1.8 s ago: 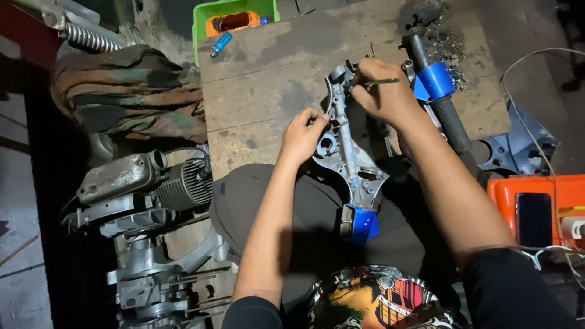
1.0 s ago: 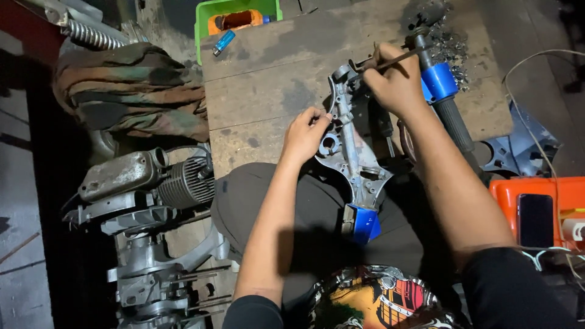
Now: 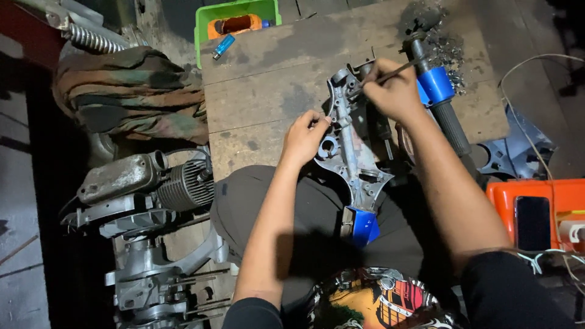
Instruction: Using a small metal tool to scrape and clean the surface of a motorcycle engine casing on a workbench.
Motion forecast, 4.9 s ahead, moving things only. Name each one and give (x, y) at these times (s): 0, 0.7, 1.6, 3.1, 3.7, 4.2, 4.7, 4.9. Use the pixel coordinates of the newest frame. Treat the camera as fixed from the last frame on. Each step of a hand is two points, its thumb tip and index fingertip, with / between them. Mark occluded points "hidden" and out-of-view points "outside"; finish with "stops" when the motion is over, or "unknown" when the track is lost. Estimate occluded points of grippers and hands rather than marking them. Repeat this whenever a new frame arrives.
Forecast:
long thin metal scraping tool: (393, 73) (405, 74) (432, 103) (400, 104) (395, 85) (398, 100) (397, 105) (394, 97)
left hand: (325, 122)/(322, 122) (337, 128)/(326, 126) (327, 127)/(327, 132) stops
right hand: (369, 85)/(369, 85) (388, 84)/(386, 82) (397, 103)/(395, 97) (376, 105)/(375, 105) (367, 98)/(371, 99) (370, 104)/(371, 104) stops

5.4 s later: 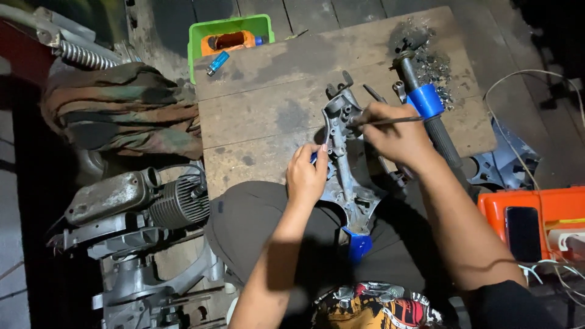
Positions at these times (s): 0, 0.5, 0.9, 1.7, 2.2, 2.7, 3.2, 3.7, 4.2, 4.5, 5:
long thin metal scraping tool: (391, 121) (389, 124) (388, 131) (404, 123) (408, 119) (406, 122) (388, 127) (405, 121) (403, 133) (410, 121) (405, 124)
right hand: (366, 130)/(362, 126) (369, 128)/(364, 123) (371, 133)/(362, 131) (380, 125)/(375, 123) (382, 122)/(378, 115) (382, 122)/(377, 118) (371, 128)/(372, 126) (377, 125)/(375, 125) (382, 127)/(377, 125) (372, 123)/(374, 119) (376, 124)/(372, 121)

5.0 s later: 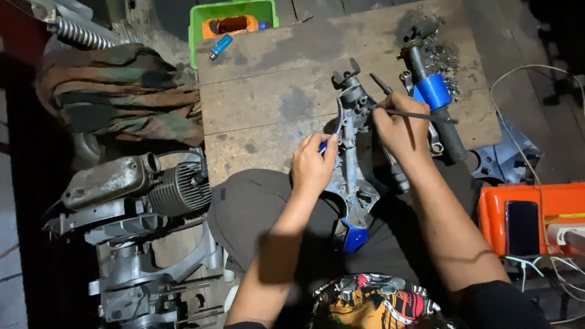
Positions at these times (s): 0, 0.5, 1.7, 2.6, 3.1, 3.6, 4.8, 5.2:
long thin metal scraping tool: (411, 114) (419, 117) (416, 123) (418, 112) (401, 110) (399, 111) (404, 106) (427, 114)

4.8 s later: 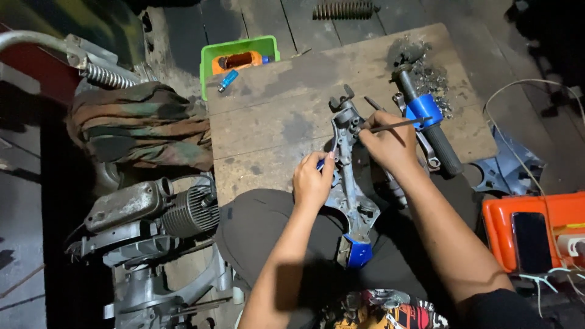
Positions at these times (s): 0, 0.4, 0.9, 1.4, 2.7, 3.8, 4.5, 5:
long thin metal scraping tool: (396, 125) (419, 131) (428, 148) (420, 147) (386, 135) (388, 145) (384, 135) (384, 135)
right hand: (365, 133)/(366, 132) (378, 134)/(374, 127) (385, 144)/(387, 139) (376, 143)/(379, 140) (362, 135)/(365, 137) (361, 141)/(365, 139) (359, 136)/(362, 136) (363, 135)/(371, 138)

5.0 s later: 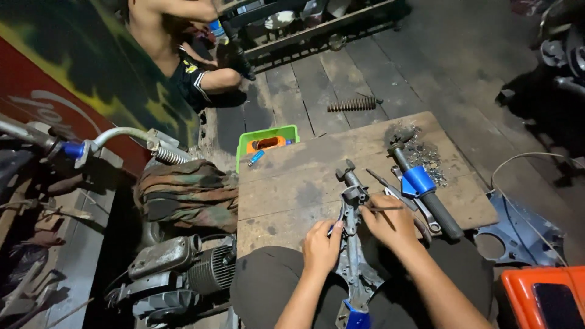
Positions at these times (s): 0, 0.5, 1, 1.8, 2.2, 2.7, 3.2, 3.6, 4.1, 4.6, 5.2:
long thin metal scraping tool: (384, 209) (407, 238) (408, 217) (400, 205) (397, 213) (414, 218) (423, 233) (401, 210) (413, 222) (402, 226) (429, 230)
left hand: (339, 225)/(336, 223) (339, 222)/(331, 218) (333, 214)/(326, 220) (343, 223)/(338, 225) (344, 226)/(342, 225) (345, 229)/(342, 226) (347, 231)/(344, 227) (347, 229)/(344, 226) stops
right hand: (364, 209)/(372, 211) (361, 205)/(365, 205) (387, 213)/(387, 206) (379, 211)/(376, 209) (377, 214)/(374, 214) (385, 216)/(382, 217) (387, 225)/(383, 222) (377, 214)/(378, 219) (382, 222)/(380, 219) (380, 219)/(377, 220) (393, 215)/(390, 209)

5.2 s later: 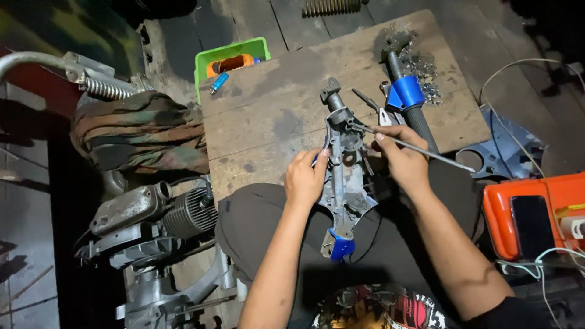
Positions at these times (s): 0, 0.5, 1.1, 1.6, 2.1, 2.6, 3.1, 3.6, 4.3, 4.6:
long thin metal scraping tool: (416, 149) (403, 134) (390, 133) (388, 135) (386, 135) (392, 146) (287, 263) (331, 204) (370, 150) (423, 142)
right hand: (378, 136)/(375, 130) (369, 137)/(367, 134) (364, 136)/(359, 135) (364, 136)/(358, 133) (365, 138)/(360, 134) (365, 140)/(363, 142) (297, 293)/(291, 278) unknown

